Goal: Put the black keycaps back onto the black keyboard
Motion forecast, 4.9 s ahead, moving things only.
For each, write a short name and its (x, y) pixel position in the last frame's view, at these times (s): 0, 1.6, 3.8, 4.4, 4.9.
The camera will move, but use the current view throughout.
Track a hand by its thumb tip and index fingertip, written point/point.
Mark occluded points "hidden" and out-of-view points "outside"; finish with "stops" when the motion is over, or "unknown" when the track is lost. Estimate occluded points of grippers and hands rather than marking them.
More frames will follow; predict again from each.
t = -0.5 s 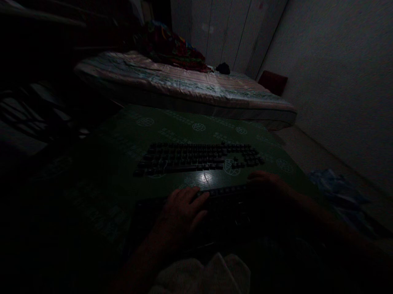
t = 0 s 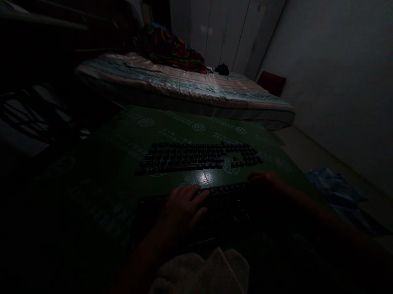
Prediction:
black keycap: hidden (245, 175) (223, 138) hidden hidden
right hand: (253, 185)/(250, 188) (251, 185)/(251, 189) (226, 138)/(225, 142) (258, 183)/(254, 185) (254, 186)/(252, 188)

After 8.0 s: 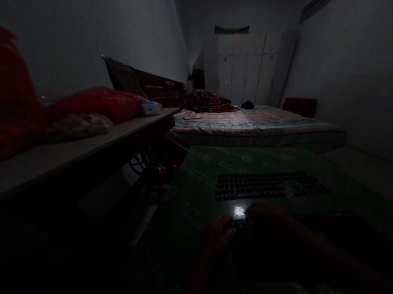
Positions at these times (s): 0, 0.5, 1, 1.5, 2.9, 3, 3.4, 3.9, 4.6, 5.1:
black keycap: (247, 215) (221, 171) (220, 170) (227, 175) (227, 175) (227, 175) (227, 175) (227, 175) hidden hidden
black keycap: hidden hidden hidden hidden hidden hidden hidden (245, 206) (228, 171) (227, 170)
left hand: (233, 230)/(234, 221) (232, 231)/(236, 224) (231, 232)/(236, 226) (233, 229)/(238, 221) (236, 232)/(238, 222) (237, 232)/(238, 222) (236, 234)/(239, 226) stops
right hand: (253, 219)/(250, 224) (224, 174)/(222, 175) (220, 176)/(222, 175) (222, 177)/(222, 178) (243, 238)/(237, 236) (244, 239)/(236, 235) (244, 249)/(237, 243) (248, 219)/(246, 215) (229, 174)/(229, 174) (226, 173)/(226, 174)

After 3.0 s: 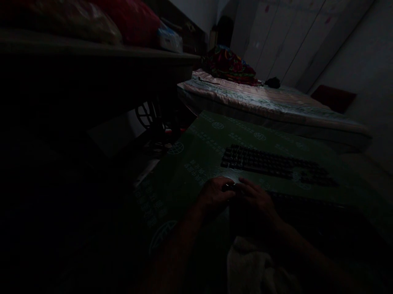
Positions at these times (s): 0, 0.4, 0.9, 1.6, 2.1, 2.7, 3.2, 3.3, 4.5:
black keycap: hidden hidden (250, 173) (235, 142) (235, 140) (242, 147) stops
right hand: (240, 201)/(232, 196) (237, 209)/(231, 203) (250, 186)/(247, 182) (235, 145)/(234, 145) (234, 142)/(232, 143) (247, 198)/(241, 194) stops

